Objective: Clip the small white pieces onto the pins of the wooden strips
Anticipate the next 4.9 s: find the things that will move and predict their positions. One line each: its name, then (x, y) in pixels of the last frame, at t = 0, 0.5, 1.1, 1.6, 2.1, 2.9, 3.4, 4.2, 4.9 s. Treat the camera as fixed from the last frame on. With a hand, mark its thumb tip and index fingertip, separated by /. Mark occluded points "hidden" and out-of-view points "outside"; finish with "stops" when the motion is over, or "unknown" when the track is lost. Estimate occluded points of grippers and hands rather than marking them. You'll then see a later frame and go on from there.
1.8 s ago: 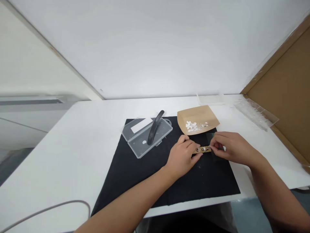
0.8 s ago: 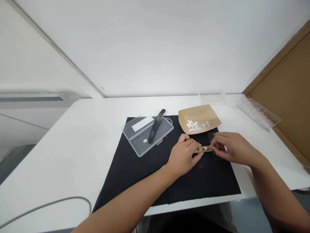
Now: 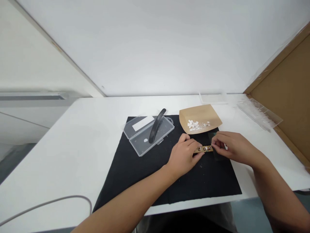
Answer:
small clear plastic sheet: (216, 146) (216, 146) (216, 145) hidden hidden (216, 141) (214, 140) (214, 139) hidden
left hand: (204, 152)/(201, 149) (204, 153)/(202, 148) (207, 154)/(205, 148) (213, 151)/(208, 149) (211, 147)/(209, 151) stops

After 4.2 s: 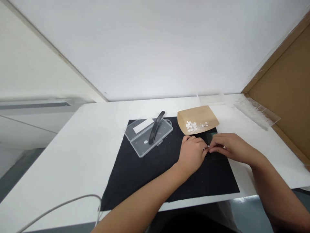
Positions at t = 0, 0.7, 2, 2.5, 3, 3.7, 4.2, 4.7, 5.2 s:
wooden strip with pins: (204, 149) (204, 148) (202, 149) (197, 150) stops
small clear plastic sheet: (211, 139) hidden (217, 143) hidden hidden hidden hidden hidden hidden
left hand: (208, 148)/(207, 150) (209, 148)/(207, 151) (211, 156)/(205, 146) (163, 153)/(168, 151) (136, 166)/(145, 168) (140, 165)/(148, 169) (162, 161)/(165, 160) (192, 159)/(190, 145) (189, 155)/(186, 151)
right hand: (210, 149)/(211, 151) (211, 146)/(209, 148) (219, 142)/(220, 140) (237, 140)/(235, 138) (235, 135)/(235, 134) (225, 134)/(223, 132) (222, 134)/(220, 132) (225, 133)/(222, 131) (220, 134)/(217, 133)

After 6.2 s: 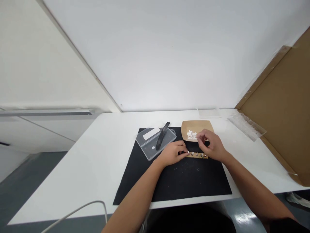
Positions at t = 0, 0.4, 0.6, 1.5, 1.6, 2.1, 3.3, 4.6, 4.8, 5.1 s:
small metal pin stand: (188, 154) (189, 153) (190, 152) (192, 149) (192, 149) (192, 150) stops
left hand: (189, 153)/(189, 154) (189, 152)/(188, 154) (188, 152)/(188, 153) (192, 150)/(193, 149) (192, 150)/(193, 149) (192, 150)/(190, 147) (192, 146)/(190, 149) (192, 151)/(194, 149) stops
right hand: (200, 140)/(198, 139) (196, 145)/(194, 144) (195, 148)/(192, 146) (192, 153)/(191, 151) (192, 153)/(191, 152) (193, 152)/(193, 154) (194, 148)/(193, 149) (197, 150)/(200, 160) (196, 151)/(200, 160) (196, 151)/(197, 158)

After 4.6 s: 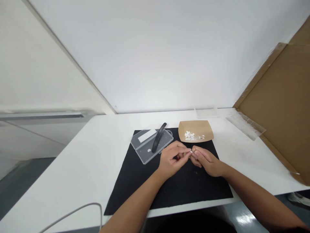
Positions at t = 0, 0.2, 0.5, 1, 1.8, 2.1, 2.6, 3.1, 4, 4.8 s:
left hand: (189, 153)/(192, 151) (190, 154)/(192, 153) (189, 154)/(192, 153) (189, 152)/(191, 154) (188, 151)/(187, 158) (188, 151)/(186, 161) (189, 154)/(187, 159) (192, 154)/(191, 157) (192, 158)/(192, 156) (194, 158)/(191, 157)
right hand: (194, 152)/(198, 163) (194, 153)/(198, 163) (193, 153)/(195, 160) (192, 152)/(193, 159) (191, 153)/(194, 161) (191, 153)/(194, 162) (193, 151)/(197, 162) (194, 149)/(199, 161) (195, 155)/(196, 159) (195, 156)/(197, 162)

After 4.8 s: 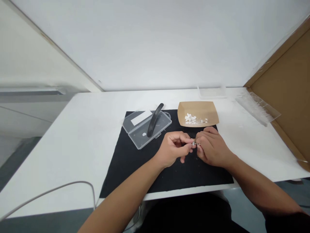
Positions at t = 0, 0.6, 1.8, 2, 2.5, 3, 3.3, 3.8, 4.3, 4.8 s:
brown paper tray: (198, 114) (198, 114) (198, 114) (198, 114) (198, 114) (198, 114) (198, 114) (199, 116) (194, 120) (192, 122)
small metal pin stand: (196, 144) (198, 145) (198, 141) (198, 140) (196, 138) (196, 137) (198, 125) (201, 121) (203, 118) (196, 129)
small white piece: (194, 144) (195, 144) (195, 141) (195, 140) (193, 138) (193, 137) hidden hidden hidden hidden
left hand: (195, 147)/(191, 145) (197, 149)/(194, 145) (193, 144)/(196, 141) (193, 143)/(194, 139) (194, 140)/(192, 139) (190, 139)/(192, 139) (184, 132)/(188, 127) (181, 127)/(183, 129) (185, 137)/(185, 137) (188, 133)/(189, 129)
right hand: (197, 144)/(198, 150) (198, 144)/(199, 150) (197, 142)/(195, 143) (198, 141)/(195, 142) (197, 139)/(194, 141) (196, 137)/(193, 139) (200, 128)/(197, 127) (203, 123)/(200, 122) (205, 121)/(202, 120) (197, 130)/(193, 129)

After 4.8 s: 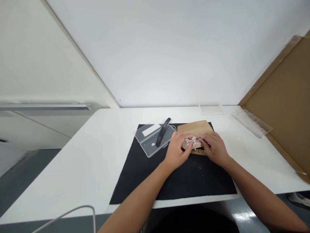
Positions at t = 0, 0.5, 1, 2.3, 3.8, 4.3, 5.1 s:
small metal pin stand: (199, 138) (197, 141) (197, 142) (195, 147) (197, 145) stops
left hand: (192, 142)/(194, 138) (194, 142)/(195, 142) (194, 143)/(195, 143) (193, 146)/(190, 152) (195, 145)/(195, 144) (194, 144)/(196, 143) (195, 145)/(195, 146)
right hand: (200, 140)/(197, 139) (199, 142)/(196, 143) (199, 143)/(196, 144) (196, 146)/(195, 148) (199, 145)/(197, 146) stops

